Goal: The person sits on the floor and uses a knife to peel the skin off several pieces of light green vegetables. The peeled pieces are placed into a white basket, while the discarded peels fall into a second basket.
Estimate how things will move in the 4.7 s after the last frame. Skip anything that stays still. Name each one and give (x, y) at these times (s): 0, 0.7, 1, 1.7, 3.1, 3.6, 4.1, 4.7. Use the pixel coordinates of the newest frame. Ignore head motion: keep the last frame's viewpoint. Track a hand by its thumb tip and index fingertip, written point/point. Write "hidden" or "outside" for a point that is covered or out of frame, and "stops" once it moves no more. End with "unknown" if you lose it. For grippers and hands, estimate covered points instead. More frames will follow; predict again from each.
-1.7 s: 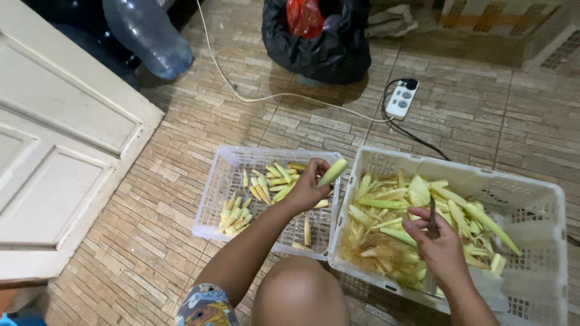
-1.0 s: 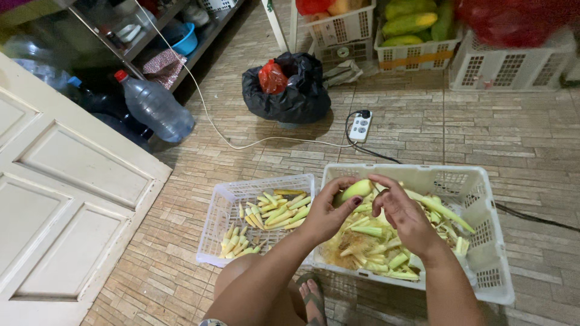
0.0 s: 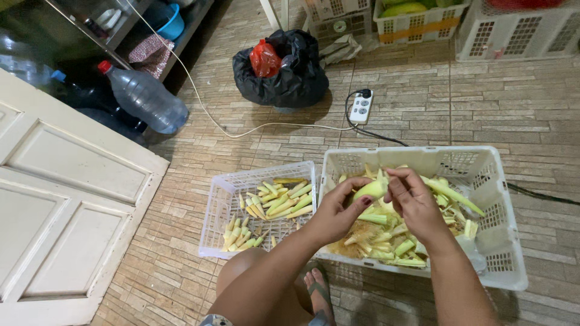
small knife: (388, 184) (406, 179) (409, 179) (417, 182) (413, 183) (418, 180) (425, 179) (416, 180)
baby corn in light green husk: (370, 190) (370, 189) (371, 189) (375, 193) (375, 209) (383, 205) (381, 202) (370, 198)
left hand: (370, 199)/(371, 181) (365, 192)/(365, 180) (366, 196)/(365, 176) (369, 203)/(370, 181) (365, 199)/(370, 193) (385, 214)/(378, 189) (378, 207)/(386, 195) (365, 194)/(375, 180)
right hand: (395, 179)/(385, 173) (371, 191)/(384, 185) (386, 185)/(388, 180) (389, 189)/(395, 184) (386, 199)/(390, 185) (383, 186)/(399, 182) (398, 187)/(400, 182) (385, 189)/(392, 187)

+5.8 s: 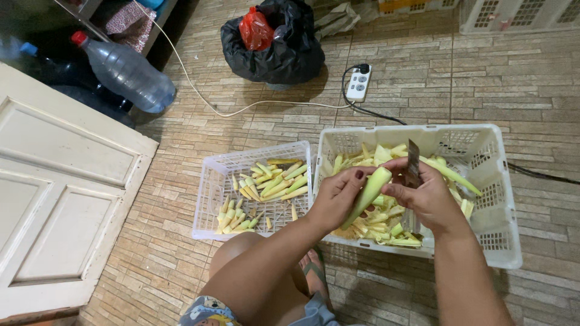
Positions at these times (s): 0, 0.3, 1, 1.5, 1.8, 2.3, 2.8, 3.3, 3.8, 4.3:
small knife: (412, 168) (412, 171) (418, 163) (372, 171) (367, 175) (370, 173) (370, 175) (375, 175) (368, 170) (371, 173)
baby corn in light green husk: (369, 193) (371, 199) (369, 185) (356, 164) (351, 163) (355, 165) (363, 169) (352, 162) (351, 162) (369, 170)
left hand: (361, 170)/(375, 167) (377, 181)/(384, 170) (369, 180)/(373, 164) (363, 178)/(352, 151) (358, 175)/(344, 156) (360, 177)/(349, 159) (360, 182)/(360, 166) (358, 168)/(350, 151) (357, 173)/(345, 153) (360, 178)/(366, 172)
right hand: (379, 189)/(386, 167) (379, 196)/(385, 173) (388, 177)/(390, 152) (384, 174)/(372, 145) (381, 178)/(371, 146) (383, 180)/(373, 149) (382, 181)/(378, 154) (382, 175)/(375, 146) (376, 174)/(370, 149) (380, 176)/(380, 147)

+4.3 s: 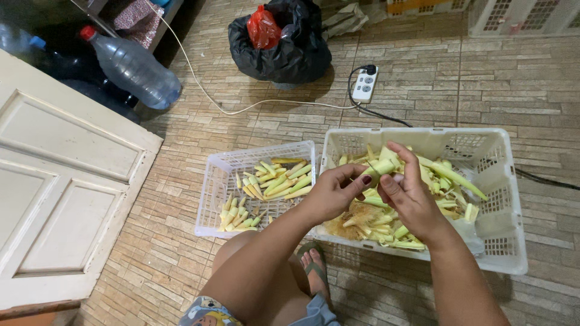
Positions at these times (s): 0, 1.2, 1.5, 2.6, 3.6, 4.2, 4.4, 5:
small knife: (378, 174) (381, 176) (381, 174) (378, 184) (416, 165) (426, 168) stops
baby corn in light green husk: (376, 171) (364, 165) (372, 171) (359, 159) (378, 172) (391, 183) (390, 185) (394, 184)
left hand: (366, 179)/(372, 173) (365, 172)/(365, 159) (369, 173)/(375, 165) (354, 159)/(353, 145) (381, 181)/(384, 170) (383, 173)/(390, 180) (382, 170)/(386, 180) (390, 174)/(385, 196)
right hand: (387, 177)/(388, 149) (389, 176)/(386, 155) (391, 178)/(391, 158) (380, 169)/(370, 148) (392, 165)/(396, 160) (399, 176)/(399, 168) (401, 181)/(396, 165) (408, 178)/(401, 163)

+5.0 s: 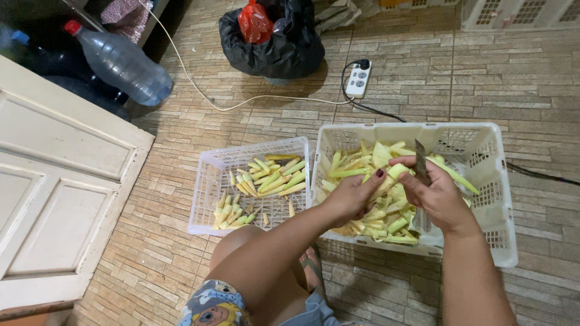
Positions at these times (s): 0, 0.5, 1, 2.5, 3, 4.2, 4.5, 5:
small knife: (420, 167) (420, 163) (401, 174) (430, 166) (377, 167) (367, 159) (351, 154) (385, 154)
baby corn in light green husk: (386, 180) (385, 170) (382, 176) (400, 171) hidden hidden hidden hidden
baby corn in pale green husk: hidden hidden hidden hidden hidden (292, 157) (313, 132) (347, 146)
left hand: (382, 170)/(377, 192) (380, 158)/(365, 177) (373, 158)/(362, 181) (361, 172)/(363, 129) (262, 182)/(265, 182) (291, 161)/(291, 154) (308, 125)/(315, 118) (348, 143)/(352, 130)
right hand: (399, 174)/(392, 158) (401, 162)/(395, 156) (389, 170)/(383, 169) (404, 173)/(405, 161) (358, 170)/(359, 159) (365, 155)/(356, 157) (352, 148)/(343, 129) (392, 148)/(379, 120)

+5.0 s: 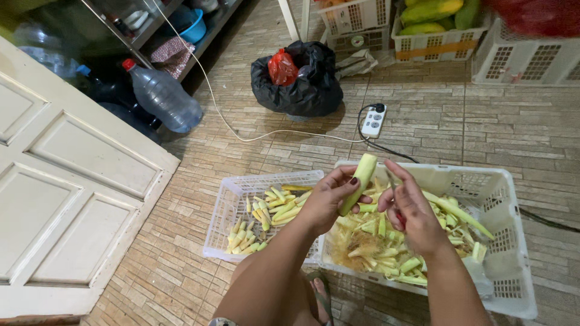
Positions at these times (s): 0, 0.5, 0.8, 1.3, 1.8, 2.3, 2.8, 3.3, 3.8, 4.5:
small knife: (393, 192) (424, 189) (421, 188) hidden hidden hidden hidden (379, 202) (382, 204) (385, 208)
baby corn in pale green husk: (358, 182) (379, 196) (388, 192) (381, 199) (391, 196) (432, 214) (391, 193) (367, 191) (373, 197) (371, 192)
left hand: (359, 180)/(363, 168) (370, 192)/(380, 185) (376, 195)/(377, 188) (361, 195)/(366, 191) (349, 174)/(344, 174) (357, 180)/(357, 174) (392, 204)/(390, 185) (370, 202)/(359, 184) (374, 209)/(369, 193) (374, 199)/(365, 183)
right hand: (399, 187)/(388, 161) (394, 196)/(401, 177) (390, 196)/(402, 178) (369, 194)/(393, 182) (418, 199)/(421, 187) (439, 201)/(444, 193) (418, 209)/(423, 178) (391, 210)/(389, 177) stops

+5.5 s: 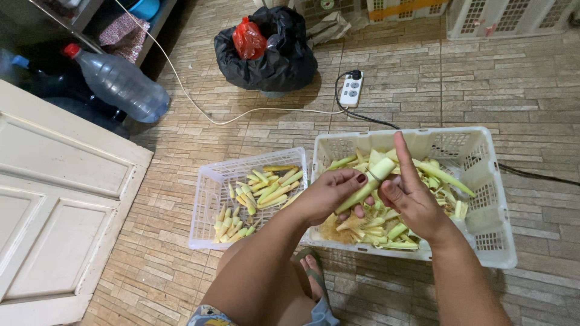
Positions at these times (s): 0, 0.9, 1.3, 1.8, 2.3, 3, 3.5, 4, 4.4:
small knife: (379, 180) (370, 169) (367, 171) (371, 177) (368, 179) (355, 179) (414, 162) (426, 168) (422, 172)
baby corn in pale green husk: (367, 183) (354, 163) (353, 164) (359, 172) (350, 155) (338, 141) (380, 174) (392, 177) (386, 182)
left hand: (365, 176)/(374, 185) (345, 156)/(353, 155) (342, 157)/(351, 154) (351, 165)/(360, 165) (346, 153)/(350, 142) (333, 143)/(333, 128) (383, 180)/(386, 167) (387, 177)/(388, 178) (369, 160)/(375, 168)
right hand: (387, 182)/(397, 138) (381, 173)/(378, 142) (378, 180)/(376, 146) (381, 182)/(381, 142) (373, 170)/(360, 152) (358, 179)/(357, 158) (386, 167)/(395, 161) (401, 174)/(400, 163) (398, 182)/(393, 165)

